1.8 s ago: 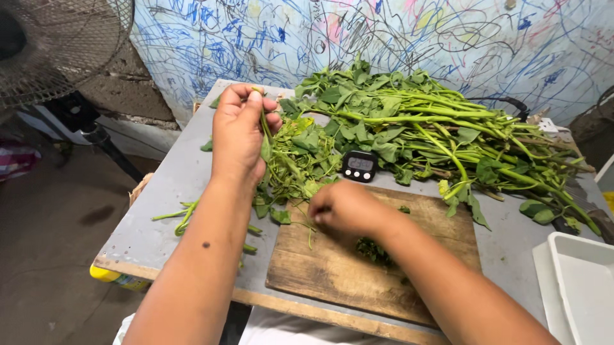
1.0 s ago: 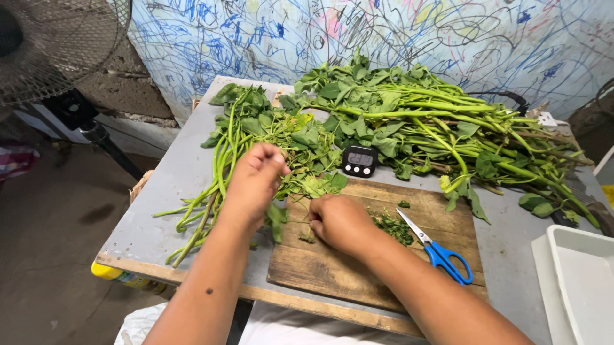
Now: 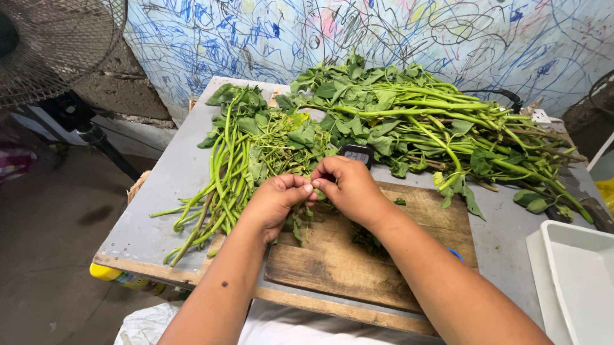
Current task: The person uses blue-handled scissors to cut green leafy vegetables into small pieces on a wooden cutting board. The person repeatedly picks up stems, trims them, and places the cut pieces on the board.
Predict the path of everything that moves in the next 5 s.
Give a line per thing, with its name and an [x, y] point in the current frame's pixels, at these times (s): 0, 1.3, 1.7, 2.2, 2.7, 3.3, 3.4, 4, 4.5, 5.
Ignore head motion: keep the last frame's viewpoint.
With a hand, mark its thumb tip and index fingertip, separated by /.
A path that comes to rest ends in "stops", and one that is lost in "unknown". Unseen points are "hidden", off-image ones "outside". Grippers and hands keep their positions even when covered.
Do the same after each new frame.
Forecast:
small bunch of leafy sprigs: [301, 215] [313, 204] [309, 209] [295, 190] [306, 208] [322, 211] [324, 213] [326, 215] [307, 215] [291, 224]
left hand: [310, 187]/[313, 187] [304, 167]/[305, 165] [306, 167]/[307, 163] [281, 142]/[287, 147] [295, 159]/[300, 163] [311, 167]/[315, 170] [311, 168]/[317, 171] [321, 175]/[331, 174] [277, 165]/[285, 169] [265, 168]/[269, 172]
right hand: [317, 184]/[319, 179] [312, 173]/[313, 169] [311, 170]/[323, 164] [345, 210]/[349, 204] [353, 188]/[353, 184] [330, 181]/[330, 189] [329, 179]/[329, 189] [326, 173]/[328, 194] [326, 174]/[332, 178] [324, 198]/[326, 196]

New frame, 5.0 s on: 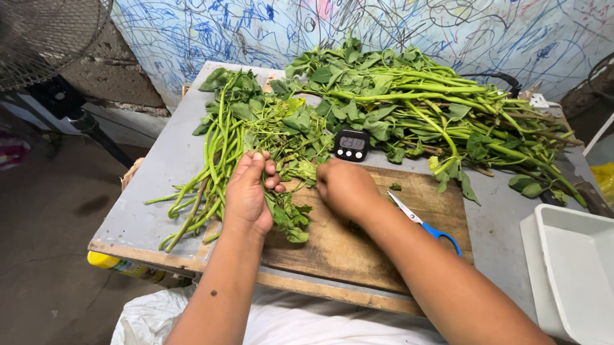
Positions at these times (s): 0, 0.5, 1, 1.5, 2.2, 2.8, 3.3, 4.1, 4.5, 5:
blue-handled scissors: [426, 227] [426, 227] [426, 227] [426, 227] [440, 229] [449, 232] [419, 254] [422, 257] [415, 249] [420, 251]
small bunch of leafy sprigs: [286, 209] [304, 206] [323, 218] [328, 231] [340, 243] [337, 239] [337, 254] [341, 254] stops
left hand: [259, 153]/[263, 158] [299, 149]/[304, 153] [326, 171]/[329, 175] [356, 198]/[356, 195] [363, 204]/[359, 207] [360, 198]/[363, 206] [368, 220]/[370, 226] [369, 216]/[372, 222] [372, 216]/[373, 225] [376, 220]/[378, 227]
right hand: [320, 184]/[322, 182] [323, 178]/[320, 171] [334, 171]/[331, 151] [366, 190]/[366, 188] [432, 248]/[447, 240] [449, 253]/[442, 254] [417, 276]/[400, 283] [414, 273]/[403, 288] [404, 269]/[408, 282] [412, 270]/[407, 282]

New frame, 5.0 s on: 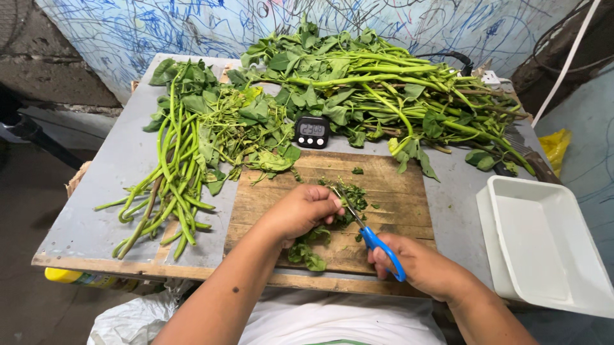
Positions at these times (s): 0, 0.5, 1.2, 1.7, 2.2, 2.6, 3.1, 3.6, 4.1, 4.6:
blue-handled scissors: [367, 233] [370, 224] [365, 223] [366, 221] [362, 223] [371, 220] [357, 183] [370, 165] [362, 213] [362, 218]
small bunch of leafy sprigs: [307, 246] [310, 241] [310, 240] [314, 236] [315, 240] [315, 239] [313, 251] [340, 208] [308, 217] [310, 234]
left hand: [339, 206]/[341, 213] [336, 197]/[339, 205] [338, 198]/[341, 206] [332, 188]/[328, 163] [339, 195]/[328, 165] [332, 189]/[330, 165] [340, 205]/[354, 188] [327, 214]/[334, 199] [320, 180]/[319, 183] [329, 195]/[325, 199]
right hand: [375, 252]/[373, 264] [374, 245]/[383, 258] [367, 246]/[379, 255] [369, 241]/[375, 253] [364, 243]/[375, 255] [373, 235]/[377, 249] [341, 213]/[342, 194] [347, 189]/[355, 183] [361, 230]/[352, 229] [358, 240]/[366, 243]

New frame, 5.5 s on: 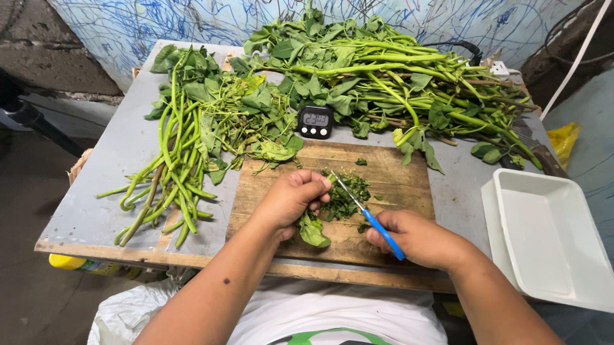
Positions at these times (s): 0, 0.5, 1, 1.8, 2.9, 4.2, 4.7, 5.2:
blue-handled scissors: [366, 213] [362, 210] [362, 210] [360, 209] [359, 210] [350, 179] [370, 157] [359, 186]
small bunch of leafy sprigs: [313, 224] [313, 229] [315, 227] [315, 228] [315, 229] [314, 251] [344, 199] [306, 210]
left hand: [328, 185]/[328, 188] [333, 189]/[329, 194] [330, 185]/[321, 180] [335, 187]/[327, 187] [332, 185]/[325, 184] [337, 201]/[340, 202] [330, 209]/[338, 196] [320, 169]/[316, 167]
right hand: [366, 235]/[382, 246] [363, 235]/[376, 241] [360, 232]/[378, 242] [360, 233]/[374, 240] [360, 234]/[372, 243] [344, 211]/[341, 207] [350, 183]/[352, 183] [361, 205]/[346, 213]

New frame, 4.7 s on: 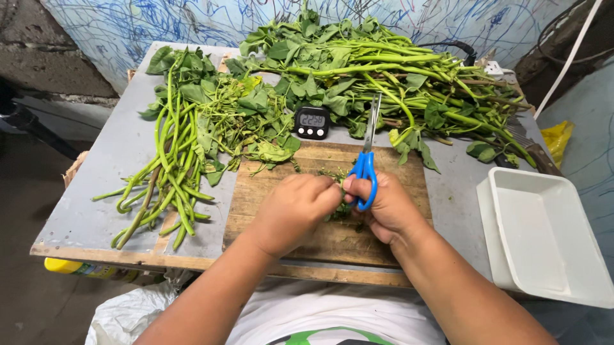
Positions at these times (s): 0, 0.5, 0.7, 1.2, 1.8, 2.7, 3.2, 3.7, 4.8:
blue-handled scissors: [366, 157] [356, 186] [354, 206] [354, 210] [356, 209] [356, 209] [360, 204] [355, 207] [355, 207]
small bunch of leafy sprigs: [342, 199] [304, 211] [301, 210] [306, 220] [310, 217] [311, 220] [308, 220] [314, 218] [313, 214]
left hand: [327, 209]/[335, 196] [317, 169]/[313, 167] [316, 172]/[313, 170] [324, 184]/[319, 184] [317, 179]/[316, 178] [322, 186]/[318, 185] stops
right hand: [347, 182]/[349, 183] [359, 205]/[343, 213] [357, 230]/[348, 236] [350, 234]/[367, 244] [356, 237]/[365, 232] [352, 235]/[363, 232] [358, 229]/[369, 235] [349, 235]/[363, 227] [350, 235]/[360, 225]

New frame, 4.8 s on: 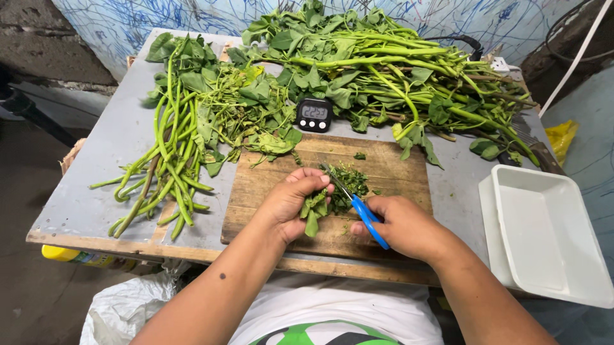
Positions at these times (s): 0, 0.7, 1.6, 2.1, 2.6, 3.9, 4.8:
small bunch of leafy sprigs: [314, 208] [312, 204] [309, 201] [306, 202] [313, 203] [308, 194] [318, 191]
left hand: [326, 178]/[320, 175] [321, 176]/[317, 171] [317, 175]/[313, 167] [316, 176]/[307, 173] [321, 178]/[314, 171] [313, 170]/[308, 161] [323, 177]/[315, 174]
right hand: [350, 230]/[360, 220] [348, 229]/[366, 226] [347, 230]/[365, 225] [357, 222]/[370, 226] [345, 232]/[370, 225] [351, 232]/[372, 236] [348, 227]/[373, 230]

